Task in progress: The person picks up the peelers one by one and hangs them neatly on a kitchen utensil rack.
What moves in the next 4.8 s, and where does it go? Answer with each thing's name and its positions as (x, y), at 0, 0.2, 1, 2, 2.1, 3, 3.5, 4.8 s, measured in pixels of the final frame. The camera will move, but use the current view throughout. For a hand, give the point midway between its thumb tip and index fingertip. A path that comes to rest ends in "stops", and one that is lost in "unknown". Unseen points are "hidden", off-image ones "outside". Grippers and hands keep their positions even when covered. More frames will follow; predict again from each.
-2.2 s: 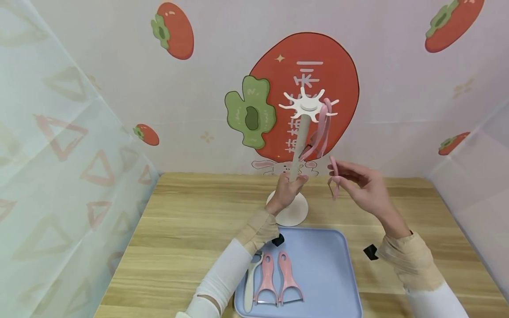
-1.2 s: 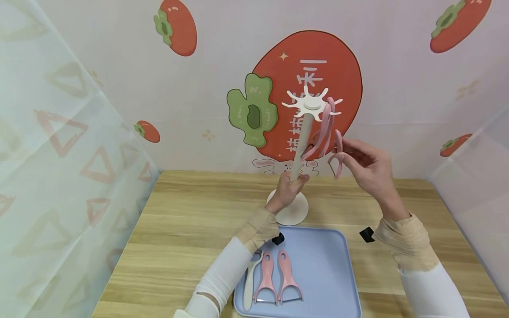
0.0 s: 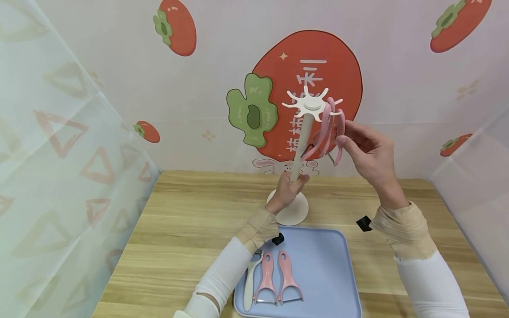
pink peeler: (340, 136) (342, 132) (345, 113) (333, 103) (333, 103) (327, 118) (328, 119) (323, 121)
right hand: (340, 131) (340, 128) (342, 110) (331, 100) (330, 101) (327, 109) (326, 113) (314, 142)

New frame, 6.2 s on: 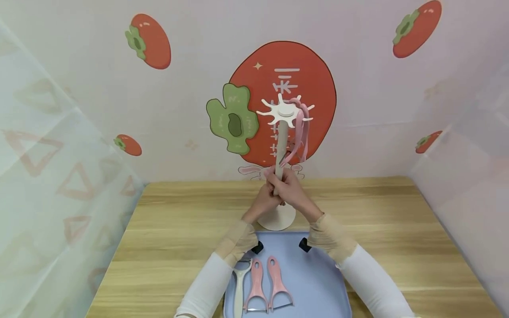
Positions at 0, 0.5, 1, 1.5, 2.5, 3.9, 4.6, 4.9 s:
white peeler: (239, 286) (239, 286) (239, 286) (239, 286) (241, 280) (240, 273) (238, 249) (236, 233)
left hand: (282, 195) (273, 206) (256, 222) (245, 234) (239, 275) (237, 271) (235, 250) (234, 235)

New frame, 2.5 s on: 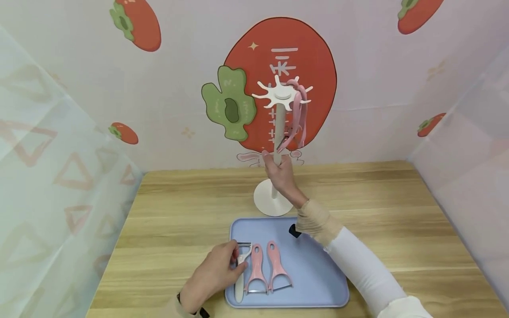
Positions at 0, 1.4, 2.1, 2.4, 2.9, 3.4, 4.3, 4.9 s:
white peeler: (241, 268) (239, 260) (236, 238) (235, 222) (240, 200) (242, 180) (240, 133) (244, 107)
left hand: (238, 263) (236, 259) (234, 238) (232, 224) (237, 203) (237, 183) (238, 136) (242, 108)

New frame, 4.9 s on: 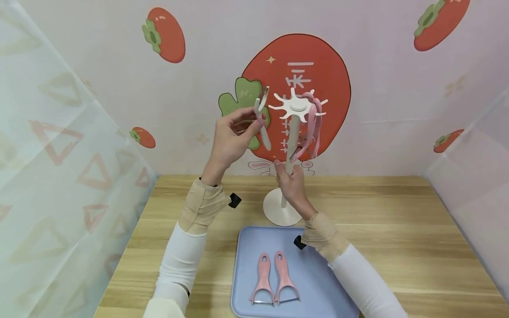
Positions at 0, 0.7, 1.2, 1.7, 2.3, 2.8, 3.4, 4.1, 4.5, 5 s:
white peeler: (260, 116) (264, 112) (270, 114) (274, 117) stops
left hand: (258, 117) (263, 112) (267, 113) (271, 117) (273, 119) (272, 119) (268, 126) (269, 156) (273, 181) (270, 210)

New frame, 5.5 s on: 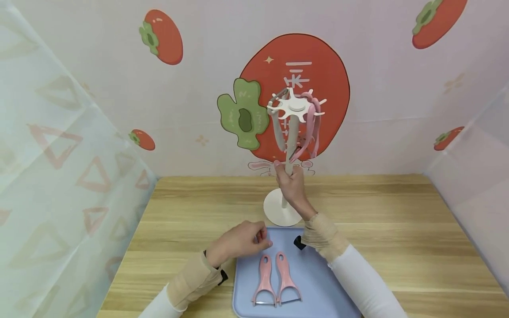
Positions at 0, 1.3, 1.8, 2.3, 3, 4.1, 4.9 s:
pink peeler: (265, 280) (265, 280) (264, 280) (263, 275) (263, 266) (264, 237) (262, 197)
left hand: (264, 244) (264, 273) (265, 275) (259, 273) (261, 265) (264, 232) (260, 194)

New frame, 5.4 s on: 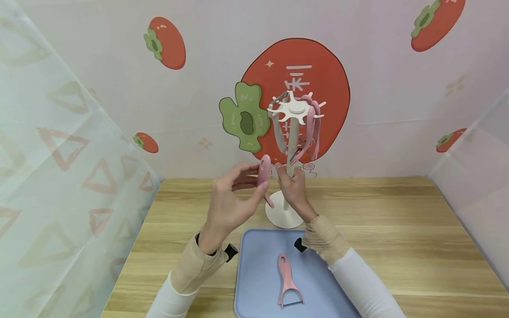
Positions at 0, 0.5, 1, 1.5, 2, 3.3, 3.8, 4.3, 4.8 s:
pink peeler: (264, 179) (258, 164) (256, 150) (255, 135) (259, 130) (270, 132) (273, 133) stops
left hand: (261, 177) (255, 160) (253, 145) (254, 131) (258, 124) (268, 126) (270, 128) (272, 131) (270, 134)

